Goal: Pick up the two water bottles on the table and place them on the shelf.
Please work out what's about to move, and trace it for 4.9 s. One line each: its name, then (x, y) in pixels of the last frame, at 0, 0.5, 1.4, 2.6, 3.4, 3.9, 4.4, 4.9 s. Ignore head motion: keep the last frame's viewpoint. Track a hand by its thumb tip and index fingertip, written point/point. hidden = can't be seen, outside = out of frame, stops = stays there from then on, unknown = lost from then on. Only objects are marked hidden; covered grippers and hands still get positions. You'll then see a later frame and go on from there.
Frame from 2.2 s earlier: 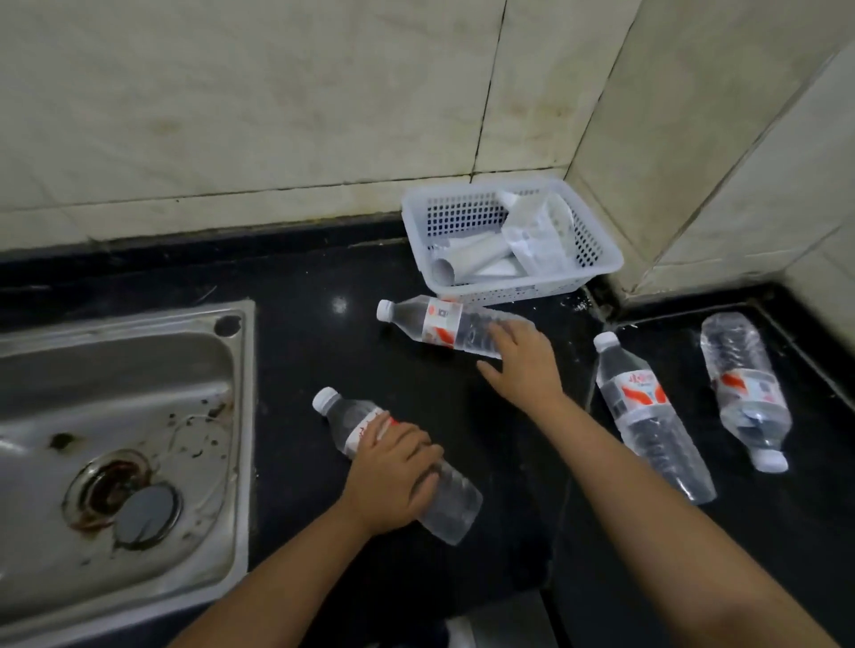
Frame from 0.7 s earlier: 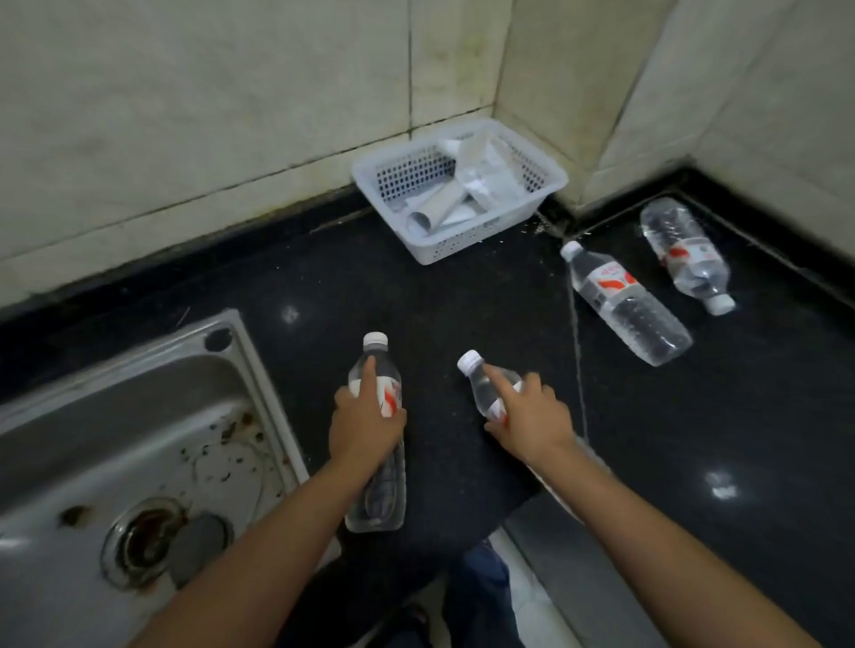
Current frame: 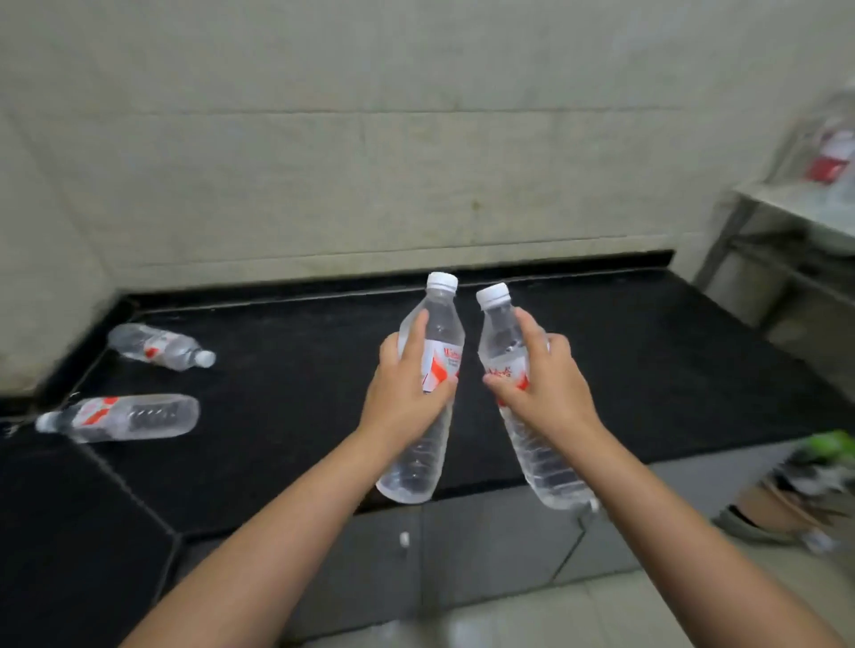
clear water bottle with white cap: (423, 390) (798, 283) outside outside outside outside outside outside
clear water bottle with white cap: (532, 401) outside outside outside outside outside outside outside
left hand: (456, 372)/(422, 298) (832, 269)/(805, 199) outside outside outside outside outside outside
right hand: (483, 371)/(511, 298) outside outside outside outside outside outside outside

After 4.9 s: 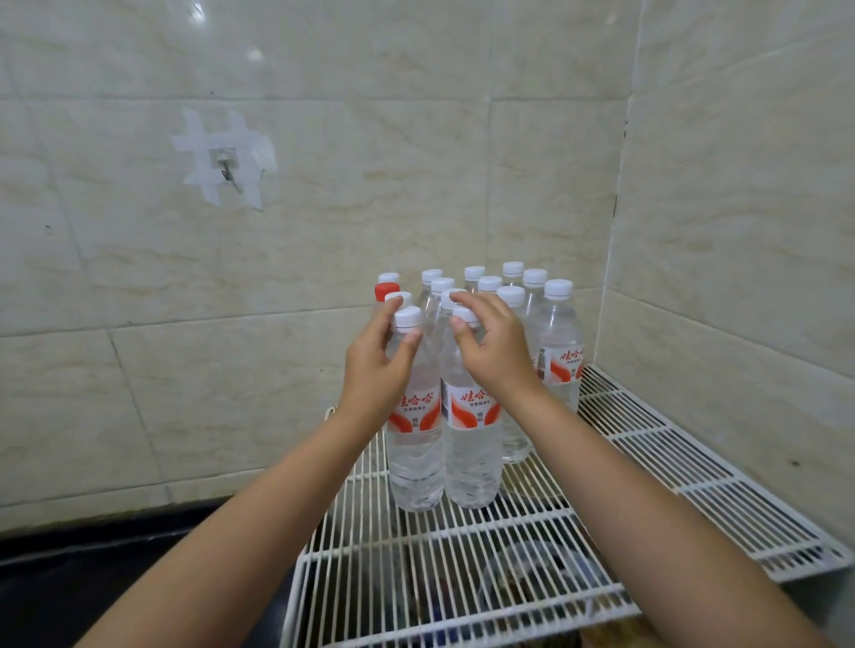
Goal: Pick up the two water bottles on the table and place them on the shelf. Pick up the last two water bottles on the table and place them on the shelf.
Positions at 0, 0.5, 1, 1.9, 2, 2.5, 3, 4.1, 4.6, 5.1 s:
left hand: (415, 330)/(402, 297) (372, 339)/(379, 310) outside unknown
right hand: (456, 315)/(449, 292) (428, 323)/(441, 292) outside unknown

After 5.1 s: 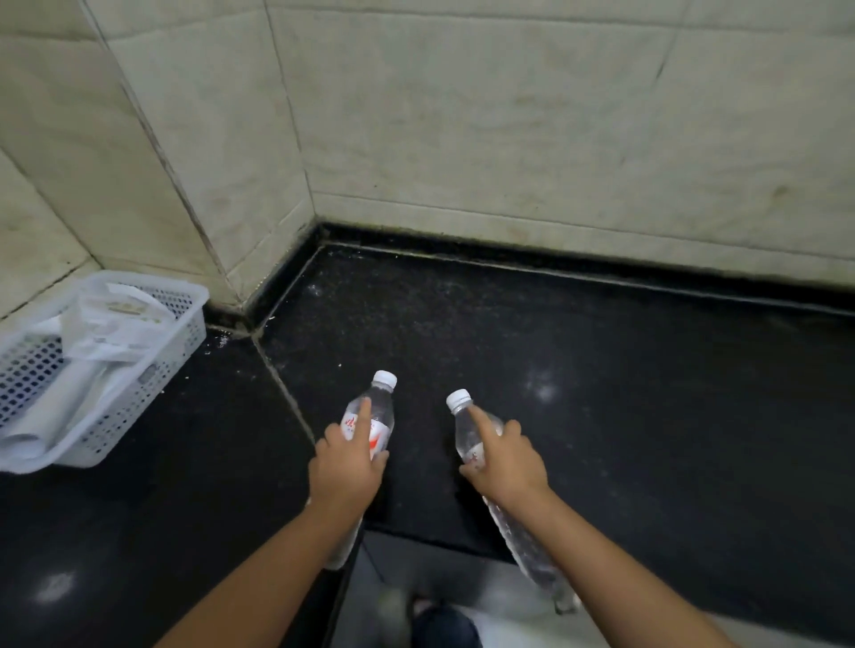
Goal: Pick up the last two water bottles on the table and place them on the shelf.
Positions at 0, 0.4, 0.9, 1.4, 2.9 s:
clear water bottle with white cap: (358, 468) (643, 427) outside hidden outside
clear water bottle with white cap: (508, 494) outside hidden hidden outside
left hand: (388, 443)/(361, 390) (700, 416)/(664, 318) outside unknown
right hand: (457, 461)/(467, 399) (809, 447)/outside unknown

